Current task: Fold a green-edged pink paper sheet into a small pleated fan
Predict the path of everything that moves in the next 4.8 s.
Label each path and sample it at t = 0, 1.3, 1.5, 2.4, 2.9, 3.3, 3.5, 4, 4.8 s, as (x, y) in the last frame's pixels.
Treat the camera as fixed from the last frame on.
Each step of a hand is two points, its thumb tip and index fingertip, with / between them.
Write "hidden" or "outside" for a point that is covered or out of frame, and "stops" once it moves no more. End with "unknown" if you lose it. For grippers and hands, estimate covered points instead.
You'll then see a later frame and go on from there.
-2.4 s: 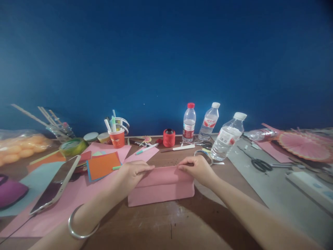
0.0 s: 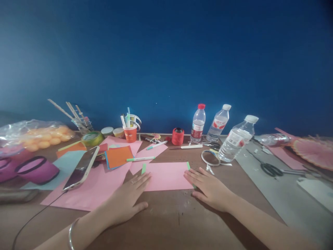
green-edged pink paper sheet: (166, 176) (167, 176) (166, 177) (161, 183) (159, 183) stops
left hand: (145, 204)/(151, 177) (161, 216)/(169, 190) (176, 228)/(182, 192) (146, 189)/(153, 184) (138, 184)/(149, 184) (144, 189)/(150, 184) (144, 191)/(149, 185) (141, 188)/(149, 188) (142, 187)/(148, 188)
right hand: (193, 193)/(184, 174) (176, 172)/(175, 164) (176, 170)/(174, 164) (177, 191)/(172, 186) (183, 188)/(173, 187) (178, 193)/(170, 187) (178, 192)/(170, 188) stops

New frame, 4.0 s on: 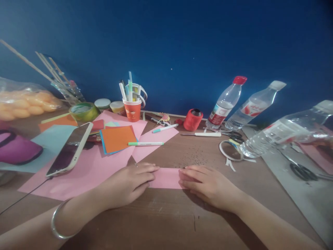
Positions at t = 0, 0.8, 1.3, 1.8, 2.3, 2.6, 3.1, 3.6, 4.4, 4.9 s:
green-edged pink paper sheet: (168, 178) (168, 178) (168, 178) (168, 178) (172, 177) (178, 179) (177, 179) (181, 181) (185, 178) (186, 177)
left hand: (146, 182)/(156, 181) (148, 179)/(155, 181) (147, 180)/(154, 180) (145, 182)/(158, 176) (146, 181)/(162, 176) (166, 201)/(179, 181) (139, 191)/(154, 172) (174, 187)/(180, 166) unknown
right hand: (191, 188)/(181, 184) (191, 189)/(181, 185) (190, 189)/(181, 184) (191, 189)/(181, 185) (189, 189)/(186, 189) (190, 190)/(181, 185) (190, 191)/(183, 188) (190, 191)/(183, 188) (215, 197)/(200, 170) (221, 179)/(213, 166)

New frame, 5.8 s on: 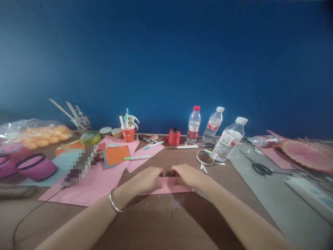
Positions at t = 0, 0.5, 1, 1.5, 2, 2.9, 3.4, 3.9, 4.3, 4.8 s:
green-edged pink paper sheet: (166, 185) (169, 181) (164, 183) (167, 184) (169, 179) stops
left hand: (158, 183)/(160, 181) (158, 185)/(161, 188) (142, 189)/(147, 193) (154, 189)/(150, 191) (158, 182)/(161, 172) (157, 182)/(166, 180) (156, 183)/(164, 181) (156, 183)/(163, 182) (156, 183)/(163, 182) (153, 181)/(160, 184)
right hand: (176, 181)/(174, 178) (182, 179)/(182, 186) (183, 186)/(180, 189) (185, 190)/(191, 192) (181, 182)/(179, 173) (183, 184)/(178, 183) (185, 185)/(179, 185) (186, 184)/(177, 181) (185, 185)/(177, 183) (184, 185)/(177, 184)

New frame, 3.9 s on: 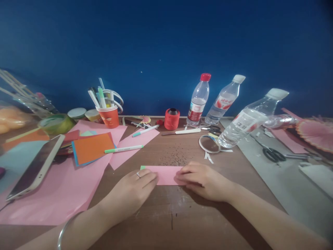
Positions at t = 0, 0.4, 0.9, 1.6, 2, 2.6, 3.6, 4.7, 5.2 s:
left hand: (148, 185)/(158, 181) (148, 185)/(158, 181) (144, 183)/(154, 183) (137, 180)/(149, 189) (136, 181)/(148, 189) (146, 195)/(166, 184) (147, 200)/(156, 179) (158, 198)/(162, 179) (145, 184)/(159, 179)
right hand: (187, 184)/(176, 181) (187, 185)/(176, 182) (185, 185)/(175, 183) (185, 186)/(175, 182) (185, 186)/(175, 183) (185, 184)/(176, 183) (187, 184)/(176, 184) (181, 189)/(166, 176) (180, 182)/(169, 179)

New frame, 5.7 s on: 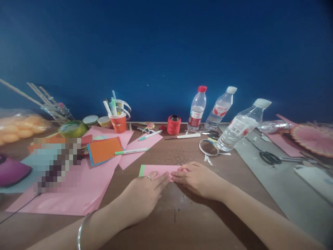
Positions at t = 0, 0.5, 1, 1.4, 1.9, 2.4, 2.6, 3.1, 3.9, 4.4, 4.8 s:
left hand: (156, 192)/(170, 178) (158, 193)/(169, 178) (157, 193)/(169, 179) (156, 193)/(169, 179) (157, 179)/(162, 175) (158, 180)/(160, 177) (158, 180)/(159, 179) (157, 173)/(157, 177) (158, 171)/(159, 175) (157, 171)/(159, 175) (157, 173)/(161, 175)
right hand: (183, 184)/(171, 180) (191, 190)/(179, 181) (201, 195)/(189, 178) (209, 210)/(191, 176) (189, 176)/(189, 177) (174, 183)/(175, 176) (173, 180)/(175, 180) (176, 174)/(175, 176) (181, 173)/(184, 177) (182, 174)/(182, 176) (181, 173)/(177, 175)

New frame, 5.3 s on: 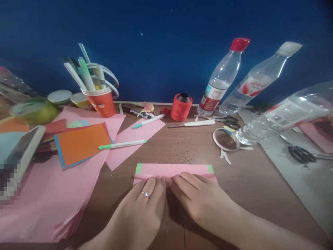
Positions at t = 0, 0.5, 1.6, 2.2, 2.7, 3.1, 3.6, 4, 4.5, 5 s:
green-edged pink paper sheet: (174, 173) (174, 172) (174, 172) (172, 173) (167, 172) (172, 174) (168, 177) (166, 176) (162, 175) (162, 176)
left hand: (152, 202)/(165, 184) (153, 207)/(159, 186) (160, 216)/(155, 184) (158, 215)/(151, 183) (152, 204)/(159, 180) (140, 187)/(160, 178) (139, 199)/(161, 183) (144, 202)/(167, 183) (154, 198)/(171, 184) (153, 200)/(172, 185)
right hand: (180, 194)/(173, 187) (182, 195)/(172, 185) (183, 195)/(170, 182) (183, 195)/(168, 183) (184, 195)/(165, 183) (198, 178)/(190, 180) (194, 186)/(187, 188) (199, 182)/(193, 188) (199, 180)/(194, 187) (196, 193)/(183, 183)

